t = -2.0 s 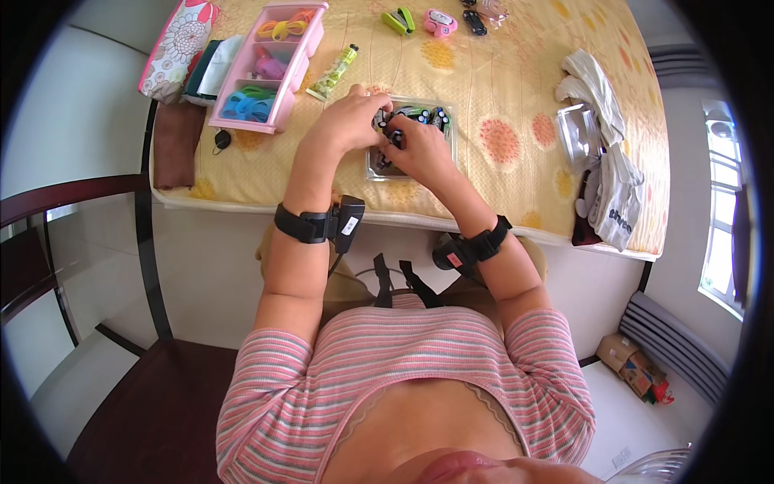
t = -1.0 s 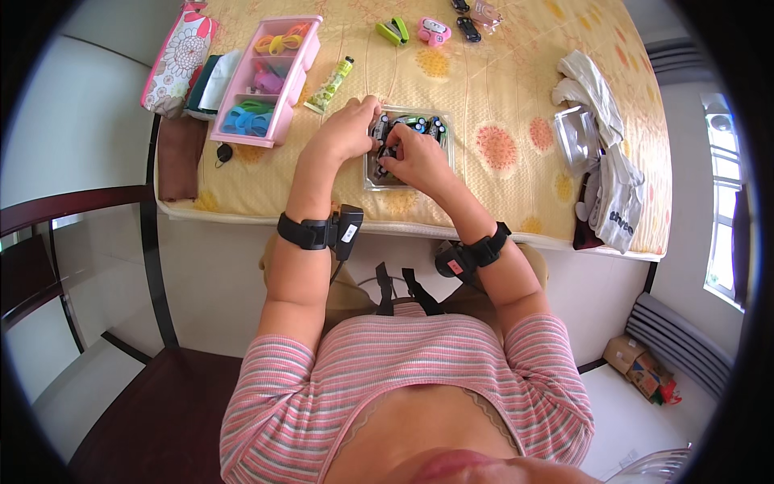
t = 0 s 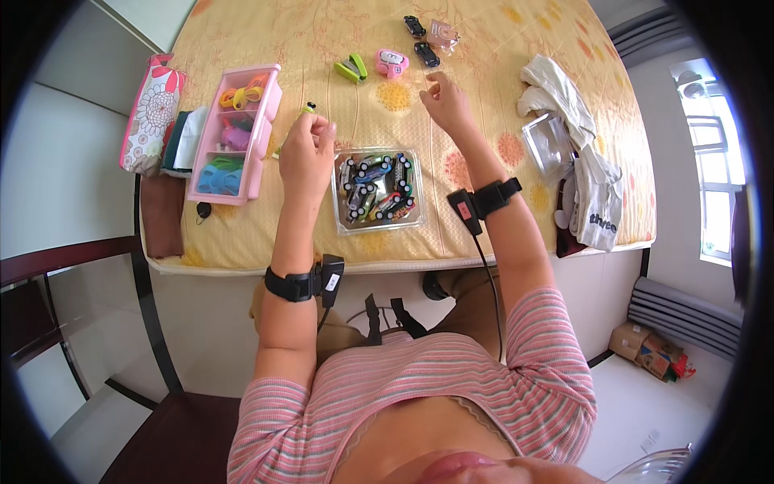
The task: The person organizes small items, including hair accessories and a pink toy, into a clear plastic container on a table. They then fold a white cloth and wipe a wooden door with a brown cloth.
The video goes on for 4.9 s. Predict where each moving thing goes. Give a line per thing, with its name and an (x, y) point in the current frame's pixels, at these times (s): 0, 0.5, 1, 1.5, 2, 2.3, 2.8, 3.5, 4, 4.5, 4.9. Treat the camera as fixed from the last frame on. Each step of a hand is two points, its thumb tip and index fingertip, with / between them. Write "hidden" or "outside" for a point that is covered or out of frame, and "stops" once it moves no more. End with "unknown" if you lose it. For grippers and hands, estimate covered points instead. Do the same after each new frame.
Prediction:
blue toy car: (427, 54) (422, 51) (417, 43) (407, 40) (415, 52) (435, 90) (406, 174) (418, 161) (433, 149) (398, 180) (395, 183)
gray and black toy car: (415, 27) (415, 27) (415, 27) (414, 24) (425, 42) (445, 88) (385, 169) (395, 186) (406, 181) (380, 178) (378, 186)
left hand: (332, 126)/(324, 129) (321, 138)/(313, 130) (321, 145)/(310, 133) (319, 146)/(307, 134) (318, 145)/(309, 134) (321, 141)/(318, 134) (378, 170)/(383, 147) (385, 197)/(392, 170) (399, 186)/(393, 163) (381, 177)/(359, 168) (371, 176)/(362, 163)
right hand: (424, 96)/(430, 80) (422, 73)/(427, 45) (420, 58)/(416, 41) (410, 50)/(415, 34) (419, 58)/(423, 47) (439, 100)/(445, 91) (405, 166)/(398, 170) (412, 163)/(419, 163) (424, 152)/(430, 140) (391, 184)/(397, 172) (393, 183)/(398, 180)

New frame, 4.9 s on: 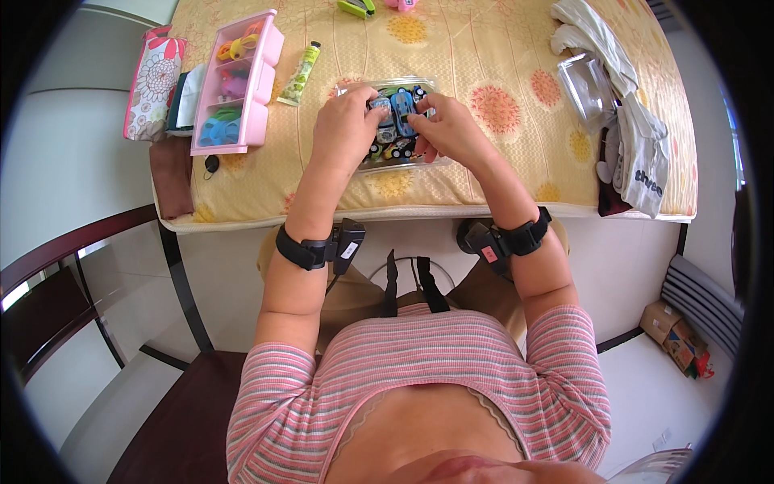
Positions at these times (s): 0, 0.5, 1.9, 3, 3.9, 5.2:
clear plastic tray of toy cars: (392, 126) (392, 126) (392, 126) (410, 86) (436, 66) (447, 50)
blue toy car: (404, 111) (526, 29) stops
gray and black toy car: (381, 114) (508, 35) stops
clear square plastic container: (588, 91) (588, 91) (592, 85) (516, 53) (366, 156) (371, 118)
left hand: (385, 111)/(375, 99) (339, 97)/(336, 90) (307, 101)/(307, 87) (363, 96)/(357, 72) (324, 90)/(331, 101) (317, 113)/(320, 111)
right hand: (410, 119)/(417, 116) (452, 110)/(464, 110) (554, 89)/(562, 78) (519, 108)/(507, 92) (398, 208)/(391, 203) (443, 95)/(428, 82)

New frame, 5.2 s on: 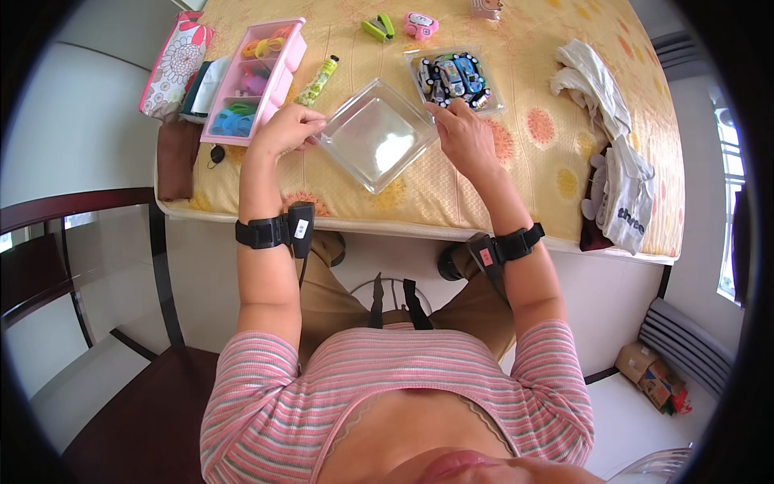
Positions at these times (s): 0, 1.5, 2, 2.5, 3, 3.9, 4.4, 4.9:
clear plastic tray of toy cars: (453, 81) (503, 75) (517, 73) (521, 79) stops
clear square plastic container: (375, 136) (390, 142) stops
peach rose hair accessory: (486, 7) (486, 7) (486, 7) (486, 7) (487, 5) (396, 121) (401, 135) (400, 139)
left hand: (325, 124)/(328, 123) (349, 112)/(348, 113) (355, 121)/(352, 126) (318, 91)/(327, 93) (322, 96)/(324, 95) (397, 114)/(398, 97) (375, 112)/(374, 90) (339, 93)/(345, 78)
right hand: (443, 123)/(432, 109) (502, 105)/(499, 109) (505, 90)/(504, 83) (470, 41)/(476, 28) (473, 39)/(486, 25) (432, 118)/(436, 113) (429, 134)/(438, 122) (426, 116)/(436, 102)

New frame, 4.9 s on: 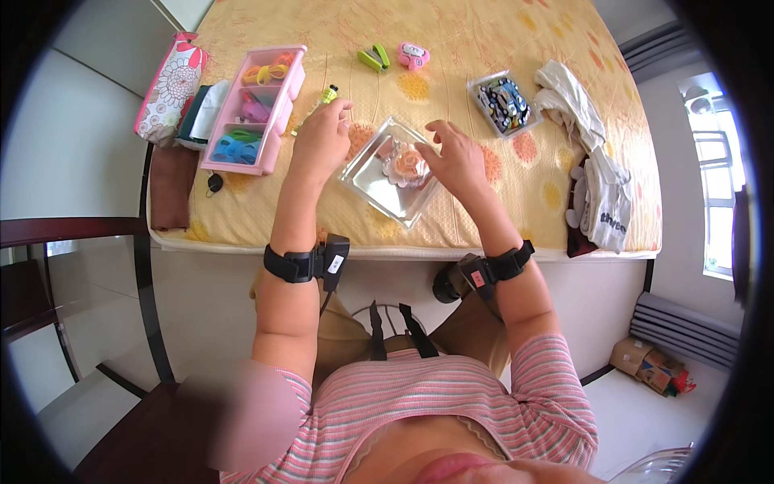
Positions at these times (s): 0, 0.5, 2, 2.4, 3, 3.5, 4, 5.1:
pink toy: (412, 56) (411, 57) (387, 147) (394, 150) (396, 151) (384, 157) stops
green stapler: (374, 58) (374, 58) (374, 58) (374, 58) (374, 58) (374, 58) (377, 63) (400, 119)
green cream tube: (322, 103) (322, 103) (322, 103) (322, 103) (322, 103) (322, 103) (322, 103) (343, 120)
left hand: (342, 123)/(347, 108) (295, 109)/(305, 93) (358, 131)/(354, 123) (389, 158)/(401, 136) (391, 155)/(398, 136) (345, 131)/(347, 112) (328, 135)/(329, 117) (334, 141)/(333, 139)
right hand: (424, 145)/(432, 131) (413, 76)/(411, 46) (400, 162)/(402, 151) (407, 168)/(417, 154) (411, 168)/(419, 149) (392, 103)/(399, 71) (386, 78)/(381, 60) (403, 127)/(415, 126)

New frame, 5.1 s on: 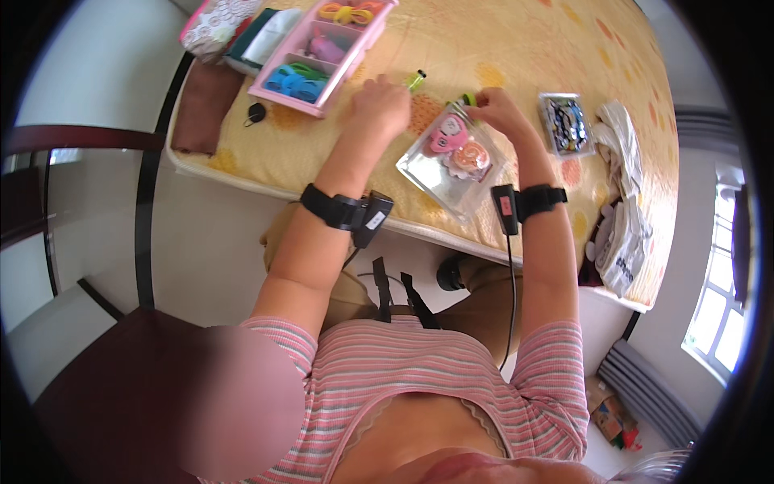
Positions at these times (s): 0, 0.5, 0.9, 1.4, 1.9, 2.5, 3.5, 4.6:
green stapler: (466, 103) (462, 106) (461, 102) (474, 101) (455, 188) (455, 198) stops
green cream tube: (410, 85) (419, 92) (408, 93) (386, 74) (419, 98) (441, 149) (429, 133) (429, 133)
left hand: (395, 103)/(393, 100) (398, 105)/(397, 99) (391, 105)/(385, 96) (380, 93)/(365, 82) (413, 122)/(411, 118) (435, 168)/(443, 158) (400, 154)/(404, 131) (306, 85)/(319, 92)
right hand: (465, 111)/(476, 114) (466, 109)/(471, 106) (456, 106)/(467, 113) (462, 101)/(477, 104) (447, 190)/(464, 174) (479, 161)/(475, 149) (488, 143)/(488, 135) (467, 205)/(464, 213)

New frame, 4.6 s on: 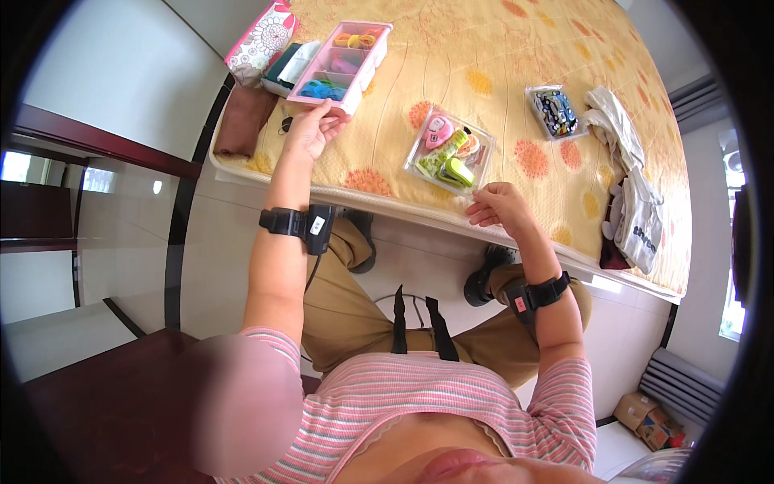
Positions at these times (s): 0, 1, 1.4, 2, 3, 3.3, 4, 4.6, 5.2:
clear square plastic container: (449, 152) (432, 113) (390, 100) (372, 72) (358, 34) (352, 33) (344, 30) stops
pink three-compartment organizer: (342, 67) (354, 32) outside stops
left hand: (328, 100)/(338, 107) (339, 61)/(346, 59) (304, 66)/(308, 66) (276, 79)/(279, 79) (312, 83)/(268, 69) (317, 89)/(276, 67) (303, 99)/(274, 74) (314, 99)/(278, 74) (343, 46)/(319, 30)
right hand: (475, 192)/(474, 203) (461, 148)/(460, 145) (426, 122)/(425, 121) (408, 92)/(406, 89) (384, 48)/(386, 46) (379, 48)/(378, 47) (377, 49)/(376, 47) (373, 41)/(375, 42) unknown

